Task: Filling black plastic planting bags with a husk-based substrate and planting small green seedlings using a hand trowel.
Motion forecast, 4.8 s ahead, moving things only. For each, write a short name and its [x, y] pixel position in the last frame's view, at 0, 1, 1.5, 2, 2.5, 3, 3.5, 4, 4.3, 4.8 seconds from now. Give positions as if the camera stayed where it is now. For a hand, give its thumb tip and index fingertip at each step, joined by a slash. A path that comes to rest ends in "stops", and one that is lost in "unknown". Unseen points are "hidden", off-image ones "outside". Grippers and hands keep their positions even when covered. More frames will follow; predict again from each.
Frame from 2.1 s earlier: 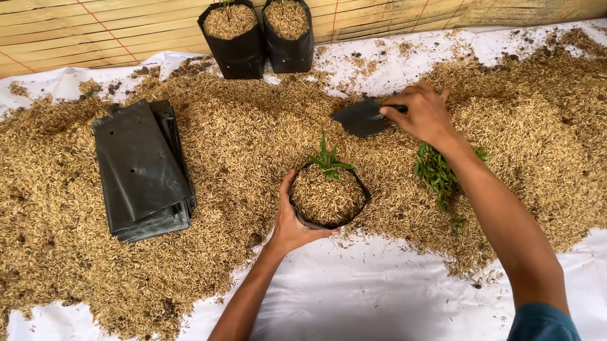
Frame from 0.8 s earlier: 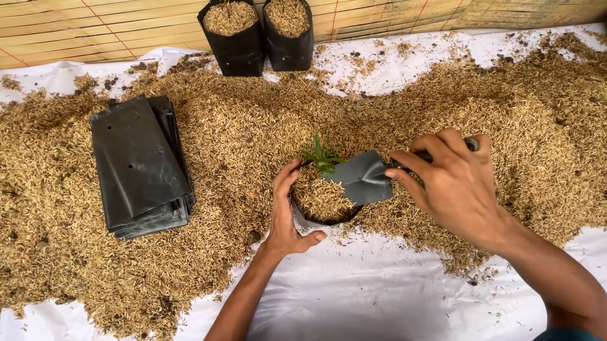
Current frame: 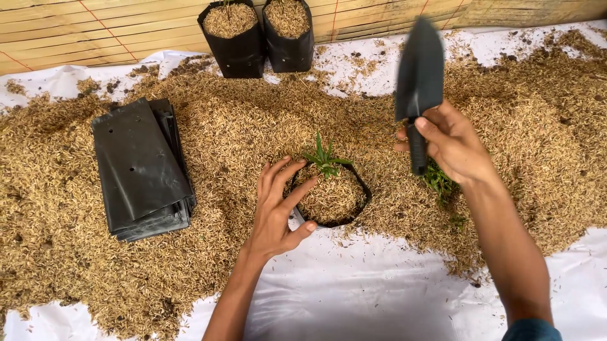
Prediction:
dark hand trowel: [418, 98] [418, 121] [407, 126] [393, 132] [377, 141] [402, 129] [395, 135] [394, 146] [401, 143] [412, 131]
left hand: [320, 223]/[322, 182] [324, 209]/[317, 176] [319, 196]/[312, 183] [297, 173]/[297, 160] [294, 171]/[294, 157] [316, 187]/[307, 156] [323, 192]/[310, 154] [327, 211]/[314, 152] [325, 218]/[315, 154] [315, 193]/[303, 145]
right hand: [418, 122]/[408, 105] [399, 127]/[394, 119] [387, 130]/[383, 122] [377, 137]/[376, 128] [359, 147]/[365, 139] [384, 134]/[389, 137] [378, 138]/[382, 133] [383, 152]/[382, 136] [390, 151]/[387, 142] [401, 142]/[400, 131]

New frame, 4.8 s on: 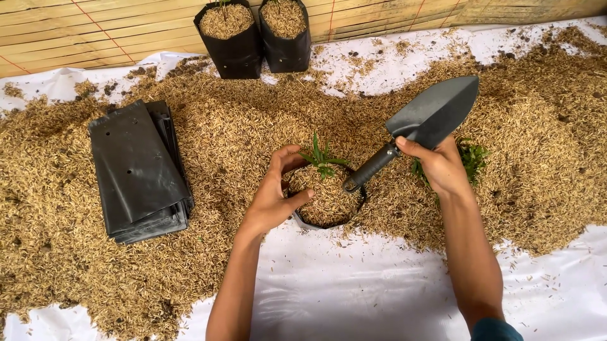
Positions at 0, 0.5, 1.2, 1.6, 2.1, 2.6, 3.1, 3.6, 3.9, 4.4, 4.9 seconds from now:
dark hand trowel: [412, 130] [419, 125] [409, 126] [396, 131] [402, 132] [391, 139] [392, 138] [402, 115] [378, 115] [398, 106] [383, 113]
left hand: [314, 194]/[301, 145] [307, 187]/[297, 143] [305, 183]/[297, 147] [312, 178]/[300, 147] [315, 180]/[303, 148] [325, 192]/[309, 144] [318, 203]/[304, 145] [277, 157]/[289, 172] [279, 157]/[289, 170] [285, 163]/[295, 153] [284, 161]/[294, 153]
right hand: [401, 141]/[400, 129] [402, 137]/[405, 126] [395, 129]/[398, 128] [381, 135]/[386, 137] [386, 134]/[392, 137] [379, 144]/[380, 137] [381, 145]/[382, 141] [395, 139]/[391, 119] [397, 133]/[398, 115] [424, 112]/[406, 101] [402, 116]/[391, 108]

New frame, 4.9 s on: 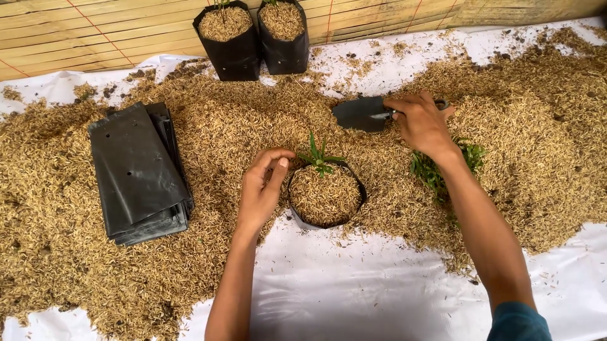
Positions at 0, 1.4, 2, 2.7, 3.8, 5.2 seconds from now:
dark hand trowel: [381, 113] [396, 159] [391, 143] [390, 176] [400, 125] [399, 126]
left hand: [283, 161]/[293, 153] [296, 175]/[300, 162] [303, 182]/[305, 165] [309, 193]/[309, 167] [323, 202]/[310, 154] [306, 185]/[299, 153]
right hand: [400, 115]/[389, 107] [421, 156]/[401, 139] [425, 144]/[401, 127] [424, 175]/[396, 156] [384, 144]/[378, 135] [388, 133]/[381, 132]

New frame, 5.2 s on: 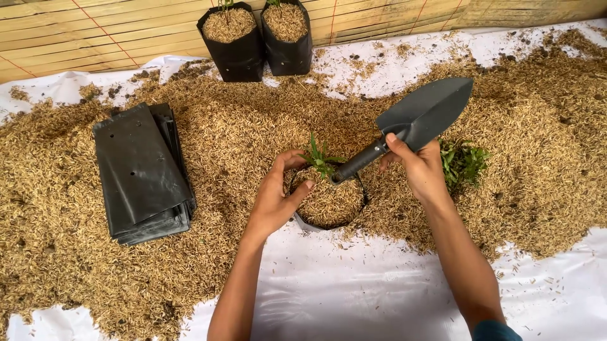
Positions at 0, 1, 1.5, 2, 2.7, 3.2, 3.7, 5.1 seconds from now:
dark hand trowel: [403, 127] [410, 125] [394, 133] [399, 130] [394, 130] [394, 136] [382, 150] [368, 153]
left hand: [310, 185]/[303, 153] [314, 182]/[296, 145] [318, 187]/[294, 143] [314, 190]/[292, 144] [312, 180]/[292, 142] [300, 184]/[281, 139] [312, 212]/[299, 150] [276, 159]/[278, 142]
right hand: [392, 134]/[385, 132] [398, 129]/[392, 125] [384, 139]/[379, 135] [388, 135]/[385, 133] [384, 134]/[380, 132] [384, 138]/[379, 135] [372, 155]/[368, 153] [378, 169]/[381, 153]

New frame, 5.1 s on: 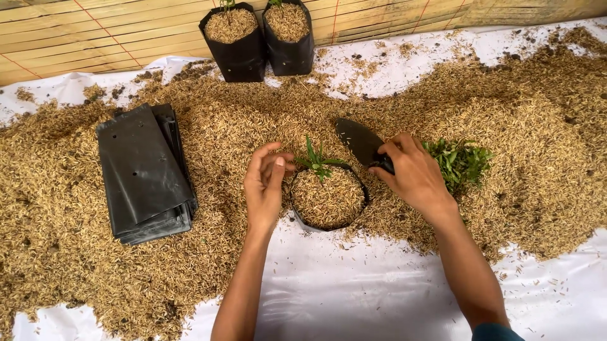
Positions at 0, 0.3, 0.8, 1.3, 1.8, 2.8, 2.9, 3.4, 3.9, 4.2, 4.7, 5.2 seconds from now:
dark hand trowel: [371, 152] [372, 150] [376, 144] [354, 58] [338, 62] [361, 59] [356, 57] [365, 58] [375, 63] [351, 83] [357, 64] [361, 90]
left hand: [278, 158]/[280, 141] [303, 201]/[299, 160] [336, 234]/[291, 182] [334, 233]/[289, 182] [333, 232]/[291, 182] [331, 233]/[287, 184] [330, 233]/[287, 184] [334, 233]/[287, 180] [329, 233]/[289, 184] stops
right hand: [381, 168]/[384, 152] [385, 159]/[378, 154] [398, 166]/[395, 146] [370, 89]/[364, 61] [352, 88]/[345, 66] [371, 71]/[372, 66] [369, 68]/[368, 63] [395, 54]/[384, 53] [400, 70]/[392, 64] [382, 78]/[369, 75] [379, 69]/[368, 61] [391, 79]/[373, 76]

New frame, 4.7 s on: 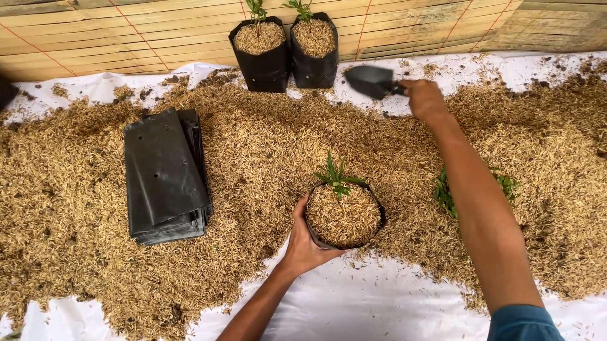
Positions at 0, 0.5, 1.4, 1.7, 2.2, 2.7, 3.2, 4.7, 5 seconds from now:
dark hand trowel: [384, 84] [387, 111] [393, 166] stops
filled black planting bag with seedling: [344, 216] [345, 217] [344, 217] [347, 218] [355, 213] [376, 161] [392, 63] [370, 45] [368, 45]
left hand: [348, 252]/[311, 198] [350, 252]/[312, 199] [354, 261]/[310, 196] [354, 255]/[311, 196] [365, 255]/[314, 188] [382, 206]/[331, 132] [377, 221]/[345, 178] [378, 224]/[366, 188] [380, 226]/[367, 190]
right hand: [407, 91]/[396, 83] [420, 104]/[401, 99] [405, 212]/[400, 185] [361, 255]/[387, 187] [349, 257]/[385, 181] [367, 209]/[408, 116] [377, 94]/[433, 26] [361, 83]/[401, 27] [355, 75]/[398, 32]

